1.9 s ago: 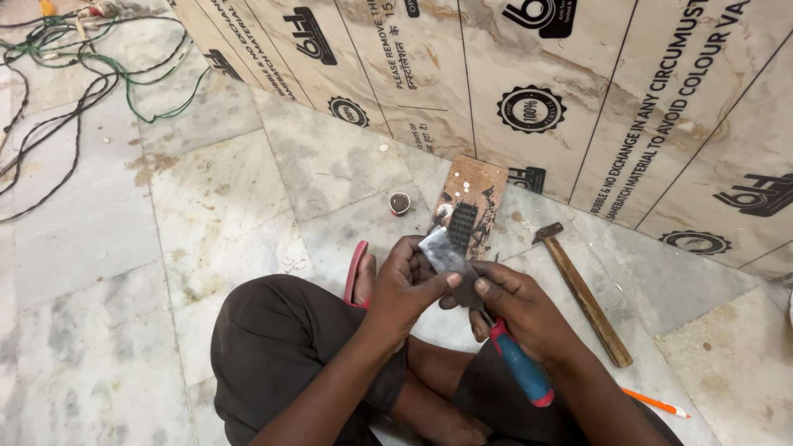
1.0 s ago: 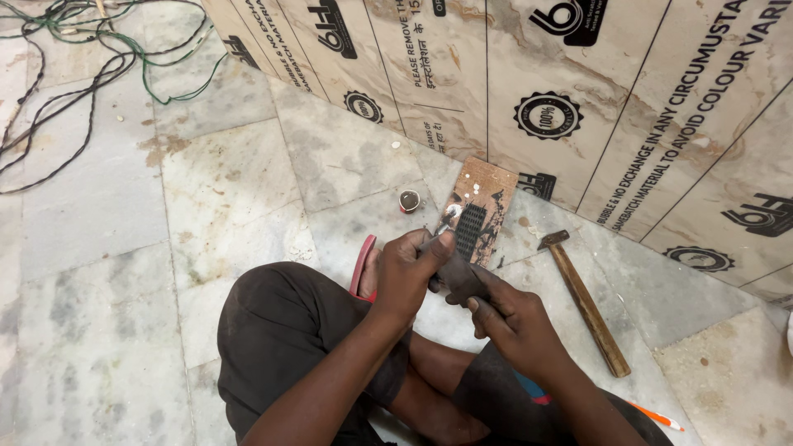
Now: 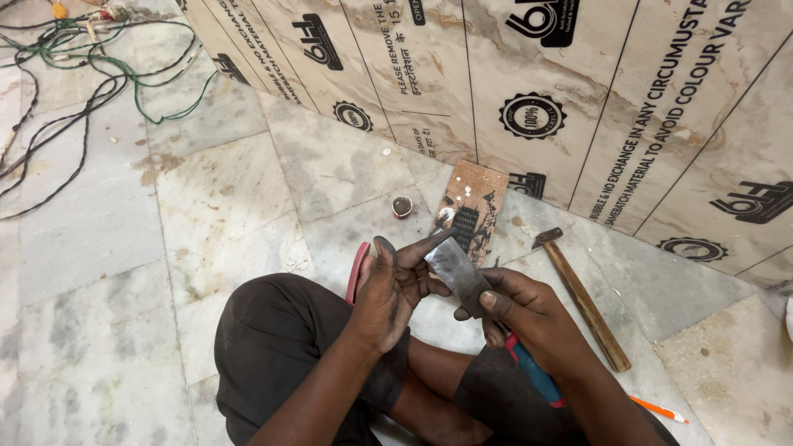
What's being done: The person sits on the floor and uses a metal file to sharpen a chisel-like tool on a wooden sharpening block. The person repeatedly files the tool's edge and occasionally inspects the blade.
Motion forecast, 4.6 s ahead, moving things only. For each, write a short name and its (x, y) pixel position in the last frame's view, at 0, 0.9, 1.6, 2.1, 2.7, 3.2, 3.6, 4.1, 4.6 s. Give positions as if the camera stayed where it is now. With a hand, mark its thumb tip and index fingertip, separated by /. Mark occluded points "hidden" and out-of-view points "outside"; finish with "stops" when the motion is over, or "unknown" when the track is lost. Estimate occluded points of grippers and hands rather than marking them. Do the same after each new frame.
wide chisel with blue and red handle: (492, 321) (517, 310) (503, 304) (532, 298) (525, 309) (498, 307) (508, 307) (512, 302) (550, 319)
left hand: (378, 240)/(449, 238) (384, 244)/(430, 242) (468, 231)/(455, 199) (436, 242)/(425, 224) (455, 248)/(459, 252) (492, 233)/(473, 246) (456, 204)/(472, 215) (484, 223)/(473, 189) (453, 224)/(469, 254)
right hand: (487, 294)/(466, 278) (510, 284)/(490, 271) (498, 288)/(480, 277) (530, 267)/(510, 260) (523, 280)/(505, 270) (494, 288)/(482, 271) (505, 283)/(492, 267) (508, 280)/(495, 264) (554, 280)/(541, 291)

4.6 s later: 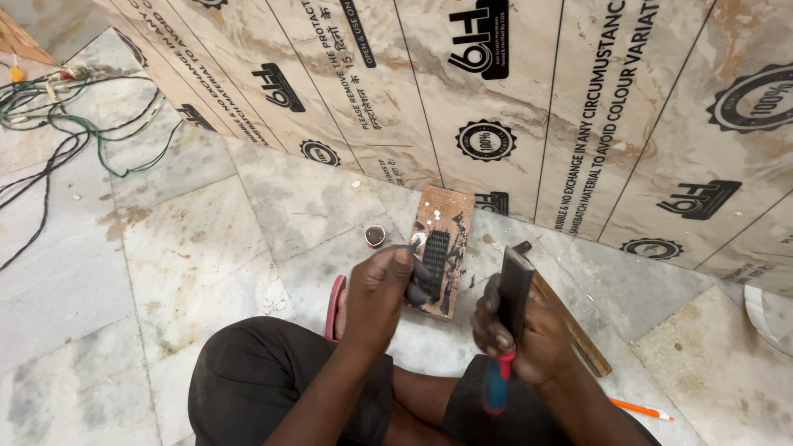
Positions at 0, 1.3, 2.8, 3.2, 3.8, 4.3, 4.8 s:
wide chisel with blue and red handle: (507, 332) (488, 340) (466, 294) stops
left hand: (406, 250)/(427, 277) (471, 258)/(479, 280) (472, 303)/(471, 290) (471, 302)/(467, 291) stops
right hand: (507, 293)/(497, 306) (491, 297)/(478, 320) (491, 281)/(463, 296) (494, 277)/(466, 299) (496, 278)/(460, 292) (485, 282)/(460, 294) (496, 275)/(459, 290)

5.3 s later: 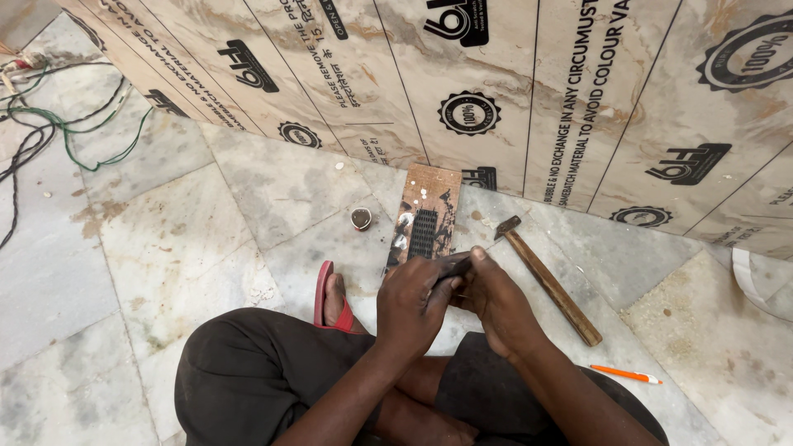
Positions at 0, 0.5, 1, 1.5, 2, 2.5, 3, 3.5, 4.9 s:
wide chisel with blue and red handle: (455, 269) (463, 282) (490, 272) (491, 275) (492, 284) (486, 294) (487, 296) (487, 298) (501, 282)
left hand: (454, 279)/(454, 264) (428, 238)/(428, 236) (435, 300)/(437, 275) (436, 299)/(434, 261) (441, 308)/(434, 270) (424, 317)/(432, 268) (420, 314)/(431, 269) (420, 306)/(431, 260) (416, 271)/(429, 247)
right hand: (482, 251)/(450, 271) (467, 259)/(443, 257) (465, 277)/(460, 261) (454, 277)/(449, 257) (454, 275)/(449, 263) (452, 281)/(447, 262) (450, 281)/(445, 262) (450, 282)/(447, 265) (456, 261)/(460, 245)

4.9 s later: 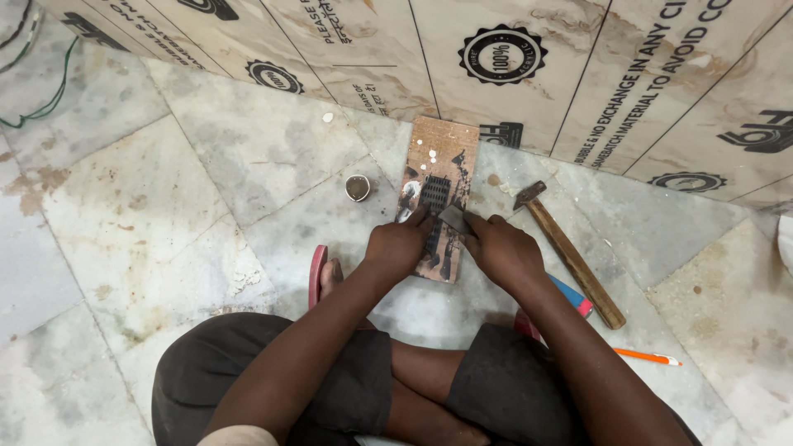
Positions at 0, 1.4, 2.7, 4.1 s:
wide chisel with blue and red handle: (513, 260) (503, 256) (497, 241) (493, 250)
left hand: (416, 245)/(430, 217) (426, 280)/(440, 231) (432, 260)/(441, 213) (435, 305)/(436, 249)
right hand: (464, 239)/(468, 218) (458, 238)/(451, 223) (460, 226)/(453, 208) (455, 250)/(442, 228)

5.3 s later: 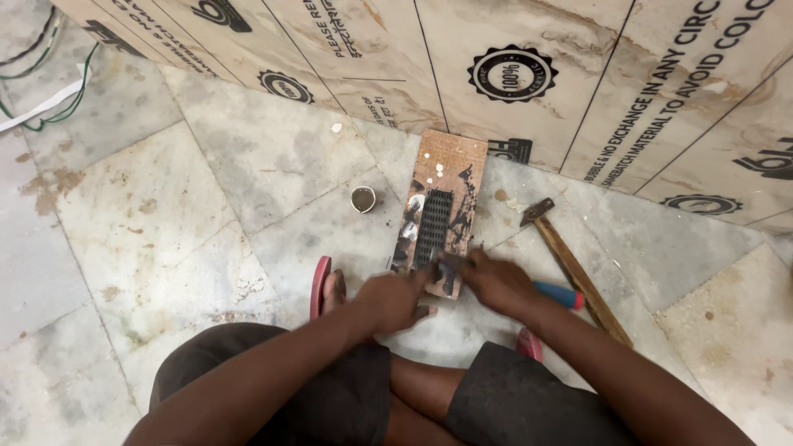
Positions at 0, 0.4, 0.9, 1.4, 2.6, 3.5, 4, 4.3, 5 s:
wide chisel with blue and red handle: (508, 280) (509, 264) (509, 264) (514, 269) (514, 247) (512, 251) (511, 243) (511, 260) (493, 282)
left hand: (431, 313)/(434, 262) (435, 281)/(438, 229) (441, 286)/(442, 235) (441, 295)/(441, 245) (447, 264)/(443, 219) (438, 270)/(439, 219) (443, 254)/(440, 208) (449, 282)/(438, 234) (439, 340)/(441, 293)
right hand: (468, 276)/(439, 253) (461, 249)/(460, 238) (464, 249)/(466, 242) (472, 265)/(448, 239) (467, 240)/(453, 219) (461, 243)/(451, 224) (464, 233)/(450, 208) (459, 250)/(453, 231) (466, 263)/(458, 247)

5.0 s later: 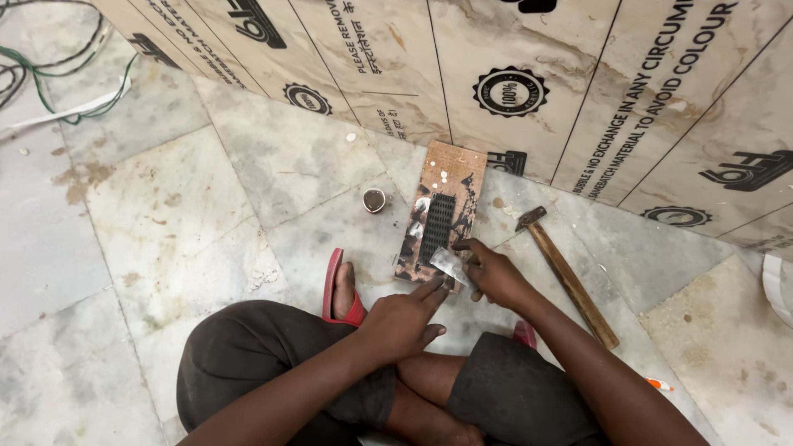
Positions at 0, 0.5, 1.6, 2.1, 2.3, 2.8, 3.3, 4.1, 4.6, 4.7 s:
wide chisel with blue and red handle: (489, 285) (491, 291) (503, 294) (502, 297) (504, 267) (506, 276) (504, 281) (509, 306) (507, 305) (507, 272)
left hand: (439, 333)/(442, 290) (452, 320)/(447, 269) (441, 307)/(444, 254) (436, 312)/(445, 260) (442, 275)/(449, 228) (443, 283)/(449, 243) (440, 280)/(450, 240) (436, 314)/(451, 265) (432, 309)/(447, 264) (440, 281)/(451, 241)
right hand: (466, 266)/(458, 253) (460, 282)/(457, 254) (458, 272)/(457, 254) (460, 274)/(457, 253) (462, 247)/(464, 233) (464, 257)/(467, 241) (463, 254)/(466, 239) (462, 283)/(467, 260) (461, 282)/(463, 257) (464, 251)/(468, 238)

